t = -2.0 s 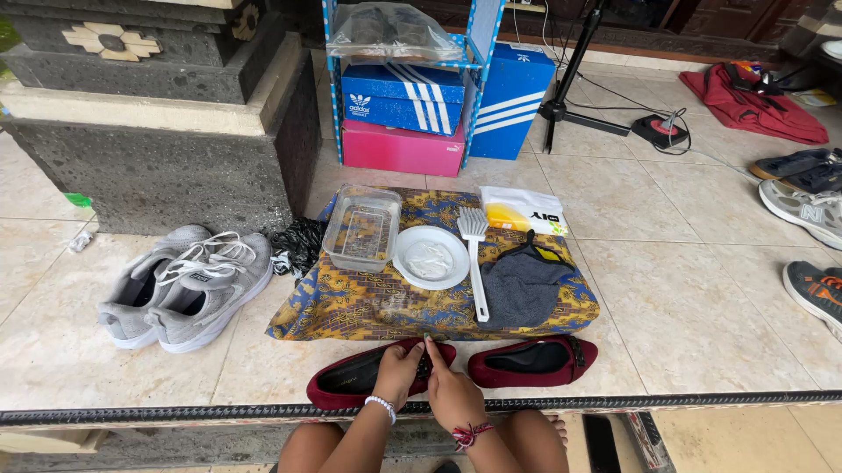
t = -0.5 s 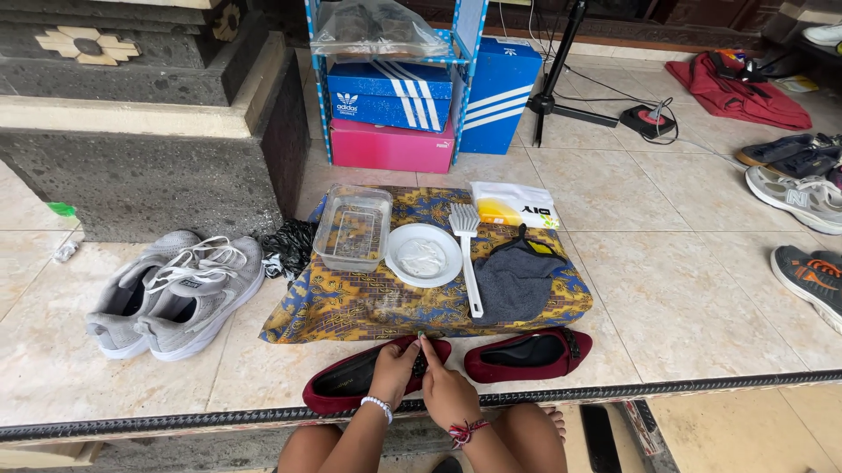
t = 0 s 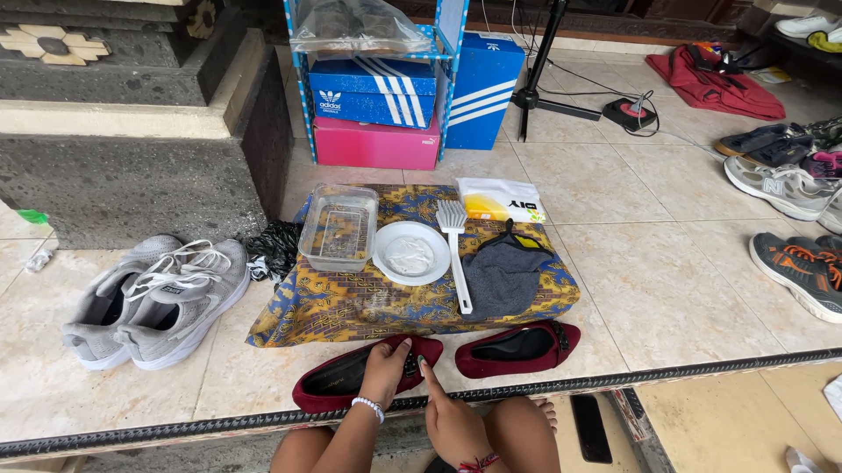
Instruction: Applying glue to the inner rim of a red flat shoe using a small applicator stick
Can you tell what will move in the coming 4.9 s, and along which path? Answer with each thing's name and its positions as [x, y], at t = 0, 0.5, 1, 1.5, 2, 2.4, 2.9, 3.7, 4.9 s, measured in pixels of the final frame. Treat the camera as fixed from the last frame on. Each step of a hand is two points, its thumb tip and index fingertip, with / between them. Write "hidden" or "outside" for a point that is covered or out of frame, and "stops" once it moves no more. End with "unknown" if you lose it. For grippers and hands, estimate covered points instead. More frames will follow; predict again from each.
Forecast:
small green and white applicator brush: [426, 372] [426, 375] [414, 348] [424, 361] [429, 375] [418, 349] [419, 355] [418, 352] [434, 391]
right hand: [428, 403]/[424, 360] [426, 407]/[422, 364] [416, 372]/[409, 333] [426, 387]/[420, 348] [433, 409]/[428, 365] [420, 372]/[414, 336] [422, 378]/[416, 341] [419, 376]/[416, 339] [439, 415]/[429, 378]

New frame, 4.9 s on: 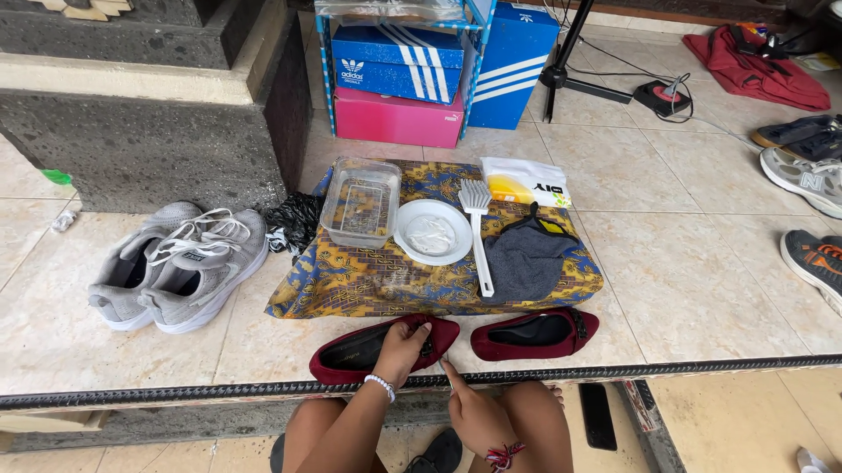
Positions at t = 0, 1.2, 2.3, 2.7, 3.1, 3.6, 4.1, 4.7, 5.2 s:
small green and white applicator brush: [449, 371] [433, 328] [442, 353] [437, 334] [440, 334] [447, 353] [459, 343] [435, 325] [433, 338]
right hand: [452, 395]/[444, 358] [435, 349]/[430, 314] [445, 378]/[439, 338] [443, 360]/[435, 323] [444, 361]/[438, 323] [454, 380]/[448, 340] [460, 370]/[460, 329] [438, 349]/[434, 311] [445, 362]/[432, 330]

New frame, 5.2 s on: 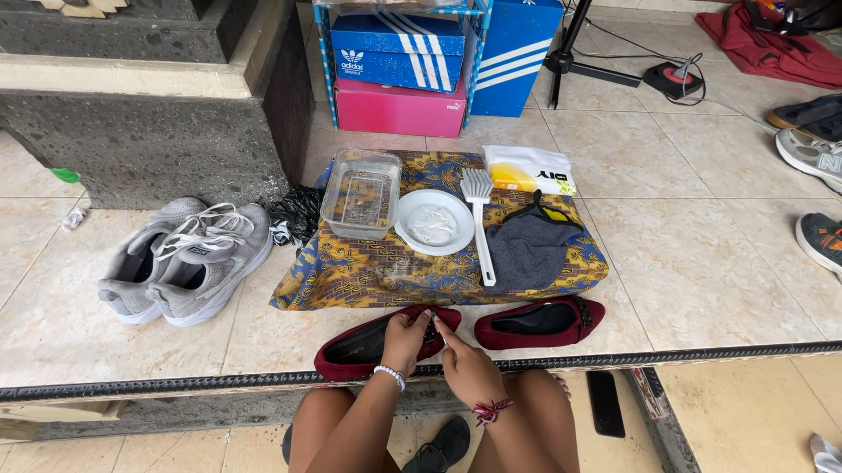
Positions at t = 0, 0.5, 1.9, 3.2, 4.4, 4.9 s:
small green and white applicator brush: [437, 326] [447, 352] [463, 330] [446, 343] stops
right hand: [449, 350]/[436, 318] [454, 380]/[444, 340] [465, 352]/[460, 317] [449, 361]/[441, 325] [452, 365]/[446, 329] [452, 369]/[447, 332]

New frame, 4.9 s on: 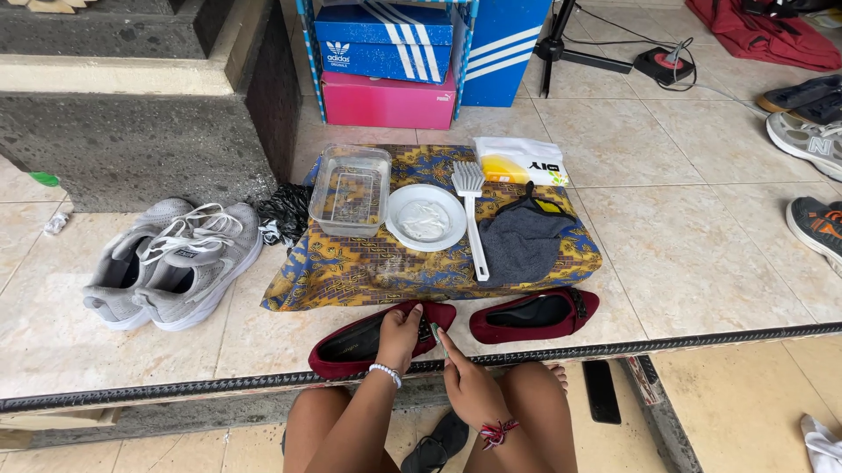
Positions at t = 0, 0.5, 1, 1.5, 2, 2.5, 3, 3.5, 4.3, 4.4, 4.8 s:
small green and white applicator brush: [441, 343] [429, 313] [432, 320] [441, 339] [428, 319] [428, 319] [433, 331] [433, 354] [428, 345] [425, 336] [436, 367]
left hand: [419, 305]/[400, 327] [416, 310]/[414, 321] [419, 305]/[402, 327] [419, 305]/[400, 328] [410, 308]/[411, 325] [413, 332]/[410, 324] [421, 325]/[409, 324] [428, 319]/[402, 326] [418, 321]/[397, 325] [415, 307]/[399, 326] [415, 317]/[394, 326]
right hand: [446, 364]/[440, 327] [437, 332]/[426, 301] [437, 341]/[428, 305] [448, 362]/[437, 325] [438, 337]/[425, 305] [438, 336]/[425, 307] [437, 344]/[429, 315] [441, 374]/[431, 338] [436, 369]/[424, 338] [431, 357]/[418, 328] [442, 389]/[446, 351]

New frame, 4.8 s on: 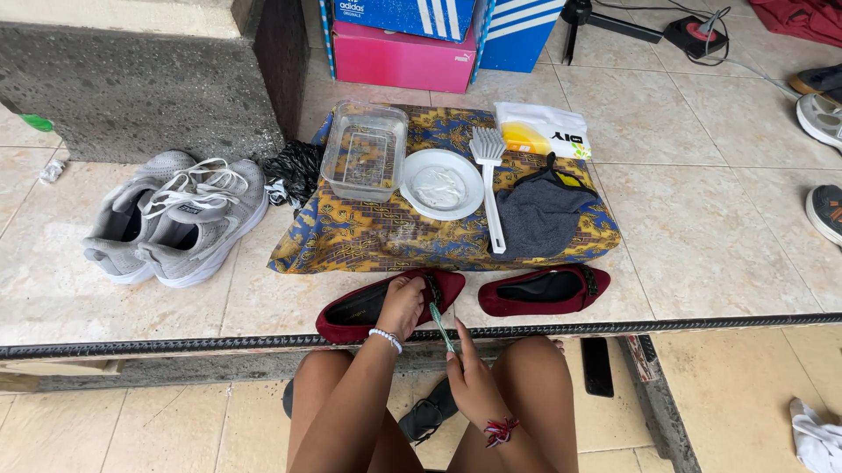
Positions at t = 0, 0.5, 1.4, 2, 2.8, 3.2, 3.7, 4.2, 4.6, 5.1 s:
small green and white applicator brush: [445, 335] [435, 316] [446, 322] [447, 321] [438, 301] [449, 321] [450, 321] [441, 314] [436, 294] [430, 281]
left hand: [424, 285]/[403, 292] [434, 277]/[415, 292] [430, 274]/[409, 294] [430, 275]/[410, 293] [433, 273]/[413, 292] [433, 278]/[410, 294] [426, 274]/[411, 293] [421, 273]/[414, 291] [420, 272]/[412, 290] [420, 276]/[420, 289]
right hand: [450, 357]/[455, 320] [436, 319]/[424, 338] [448, 330]/[450, 351] [448, 327]/[452, 349] [440, 310]/[439, 331] [451, 328]/[452, 354] [455, 327]/[457, 354] [445, 335]/[446, 295] [442, 319]/[431, 285] [436, 304]/[426, 274]

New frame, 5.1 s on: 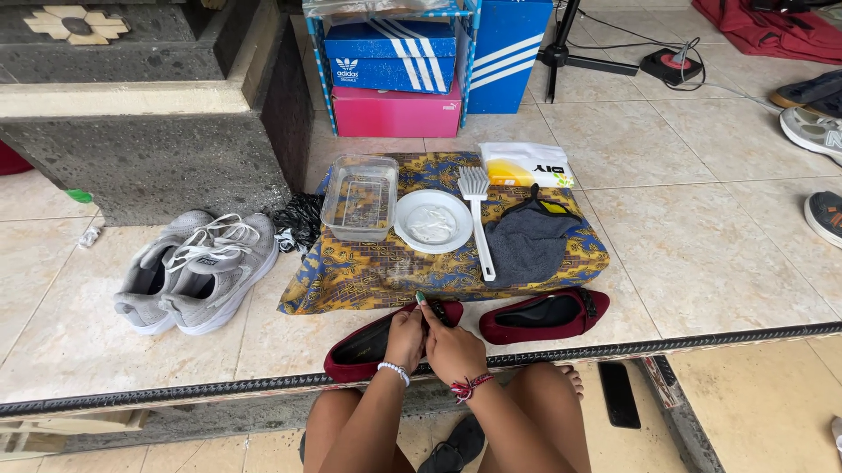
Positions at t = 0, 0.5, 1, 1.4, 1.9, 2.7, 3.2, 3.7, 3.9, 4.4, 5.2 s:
small green and white applicator brush: [426, 313] [424, 310] [433, 329] [434, 331] [427, 313] [434, 333] [425, 313] stops
right hand: [433, 334]/[423, 306] [430, 327]/[417, 300] [442, 353]/[428, 321] [441, 356]/[428, 323] [432, 334]/[420, 303] [442, 359]/[430, 326] [432, 336]/[422, 304] stops

